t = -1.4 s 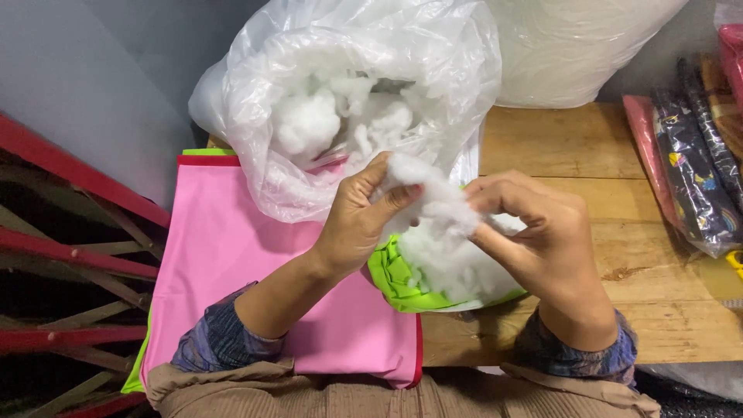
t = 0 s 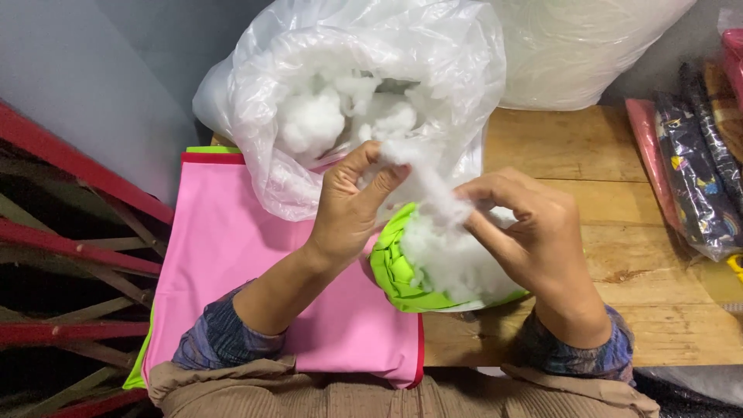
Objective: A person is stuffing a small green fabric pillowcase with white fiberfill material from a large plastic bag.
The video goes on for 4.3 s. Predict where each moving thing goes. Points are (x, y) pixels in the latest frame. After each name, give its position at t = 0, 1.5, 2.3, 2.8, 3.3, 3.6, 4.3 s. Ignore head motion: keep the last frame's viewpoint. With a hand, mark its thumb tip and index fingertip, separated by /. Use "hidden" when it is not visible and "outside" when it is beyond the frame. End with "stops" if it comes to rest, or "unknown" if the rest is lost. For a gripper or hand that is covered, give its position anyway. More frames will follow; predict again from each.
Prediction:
white fiberfill clump: (430, 186) (501, 238) (517, 199) (445, 217) (570, 216) (550, 254) (469, 221)
left hand: (408, 166)/(404, 166) (414, 169)/(405, 169) (405, 193)/(403, 157) (432, 208)/(435, 186) (411, 173)/(401, 165) (396, 158)/(382, 160) (398, 159)/(395, 159)
right hand: (458, 208)/(459, 198) (540, 261)/(545, 230) (547, 184)/(556, 179) (468, 215)/(466, 210) (576, 227)/(616, 205) (584, 266)/(578, 226) (497, 216)/(492, 206)

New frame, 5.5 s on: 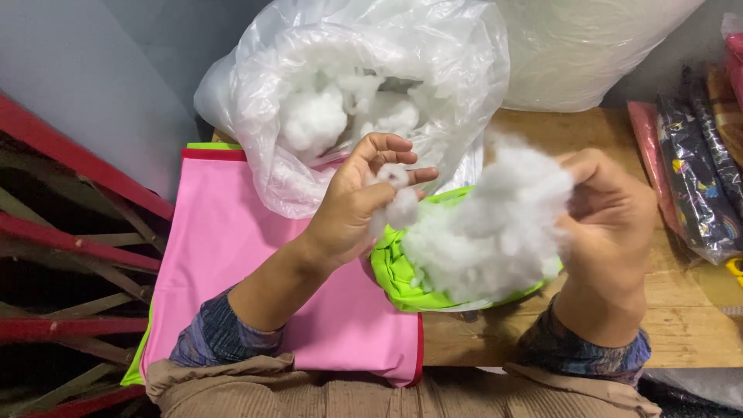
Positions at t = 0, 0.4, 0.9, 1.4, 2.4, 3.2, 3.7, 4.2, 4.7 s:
white fiberfill clump: (513, 203) (408, 227) (513, 220) (445, 216) (447, 229) (571, 227) (478, 222) hidden hidden
left hand: (398, 191)/(403, 150) (414, 183)/(408, 162) (387, 148)/(381, 137) (407, 204)/(433, 161) (427, 196)/(422, 185) (431, 200)/(450, 194) (454, 260)/(453, 245) (441, 258)/(449, 231) (504, 251)/(464, 191)
right hand: (533, 211)/(551, 191) (431, 242)/(411, 188) (547, 216)/(547, 188) (480, 217)/(466, 205) (477, 222)/(461, 167) (604, 231)/(602, 220) (465, 257)/(472, 250) (514, 236)/(510, 229) (509, 249)/(506, 204)

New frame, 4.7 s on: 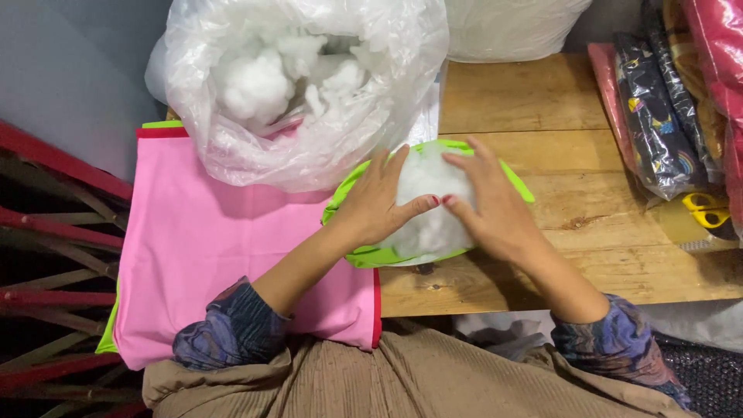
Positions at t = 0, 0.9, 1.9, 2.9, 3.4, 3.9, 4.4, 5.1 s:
white fiberfill clump: (337, 81) (337, 81) (337, 81) (329, 81) (320, 57) (330, 107) (305, 121) (324, 137)
left hand: (439, 200)/(407, 147) (394, 227)/(402, 181) (418, 233)/(408, 173) (322, 127)/(335, 125) (282, 68)/(290, 66) (337, 87)/(321, 46) (282, 74)/(267, 66) (325, 110)/(316, 107)
right hand: (445, 198)/(445, 155) (422, 204)/(424, 169) (422, 201)/(416, 169) (345, 99)/(351, 103) (333, 44)/(336, 32) (341, 119)/(347, 58) (315, 197)/(334, 96) (311, 193)/(303, 126)

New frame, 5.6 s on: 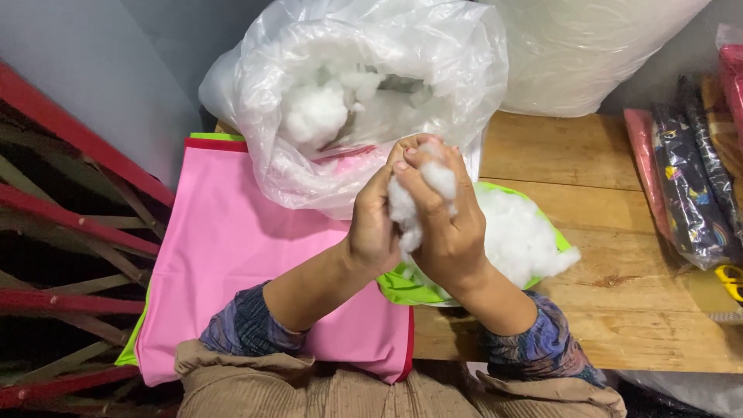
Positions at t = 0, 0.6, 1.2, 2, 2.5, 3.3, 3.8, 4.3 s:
white fiberfill clump: (418, 192) (431, 158) (427, 174) (423, 192) (401, 169) (428, 174) (410, 166) (425, 172)
left hand: (418, 158)/(432, 136) (453, 156)/(452, 128) (444, 188)/(433, 178) (423, 216)/(421, 193) (420, 192)/(417, 160) (450, 202)/(436, 172) (414, 147)/(412, 131) (447, 204)/(438, 164)
right hand: (401, 189)/(400, 162) (425, 198)/(439, 114) (463, 191)/(476, 165) (471, 214)/(479, 208) (574, 180)/(599, 176) (481, 177)/(495, 179) (442, 222)/(454, 166) (464, 195)/(464, 181)

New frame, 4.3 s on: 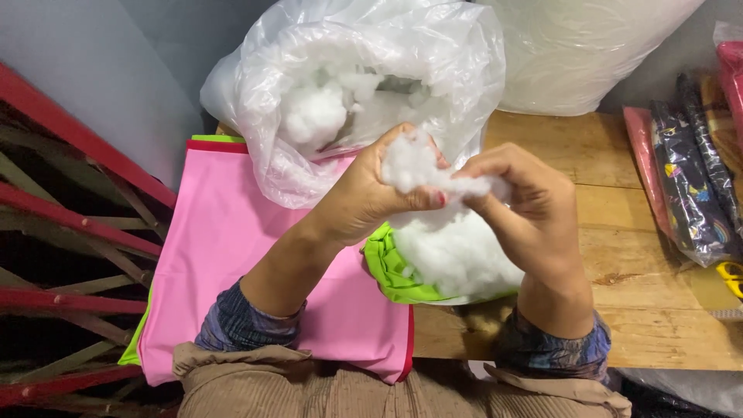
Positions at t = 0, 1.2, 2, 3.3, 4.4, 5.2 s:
white fiberfill clump: (420, 170) (384, 146) (409, 162) (432, 170) (422, 182) (427, 190)
left hand: (442, 201)/(433, 162) (410, 175)/(395, 132) (419, 178)/(420, 133) (436, 189)/(436, 157) (423, 201)/(446, 171) (436, 206)/(433, 205)
right hand: (459, 192)/(460, 179) (541, 195)/(551, 170) (462, 196)/(460, 183) (481, 190)/(497, 172) (527, 193)/(534, 182) (426, 198)/(435, 173)

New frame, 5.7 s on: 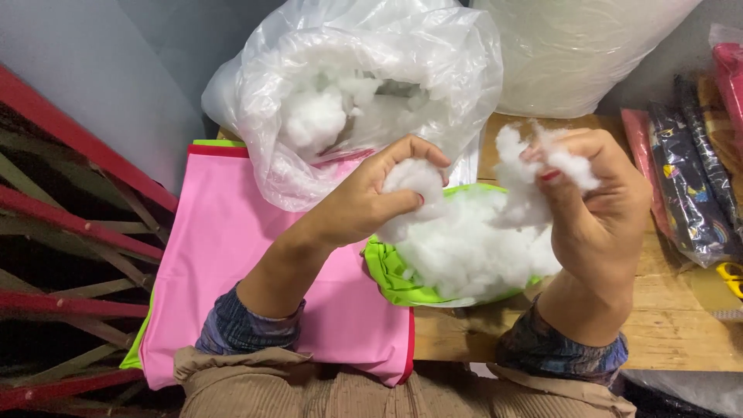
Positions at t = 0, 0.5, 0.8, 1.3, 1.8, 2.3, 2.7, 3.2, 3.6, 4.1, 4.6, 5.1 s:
white fiberfill clump: (414, 188) (417, 197) (419, 206) (414, 173) (409, 176) (403, 173) (409, 172) (402, 168) (395, 167) (410, 178) (397, 164) (424, 171)
left hand: (417, 200)/(444, 170) (410, 210)/(435, 169) (409, 219)/(447, 169) (430, 170)/(428, 140) (433, 192)/(437, 162) (401, 188)/(439, 134) (397, 177)/(420, 123) (413, 176)/(417, 146) (390, 173)/(412, 148) (393, 182)/(411, 161) (413, 150)/(411, 143) (429, 171)/(420, 147)
right hand: (551, 167)/(541, 161) (456, 182)/(451, 172) (460, 197)/(453, 197) (462, 193)/(472, 159) (505, 176)/(523, 183) (512, 192)/(535, 181) (424, 203)/(419, 159) (508, 183)/(505, 173) (523, 159)/(515, 155) (433, 199)/(441, 189) (534, 201)/(529, 177) (470, 183)/(472, 172)

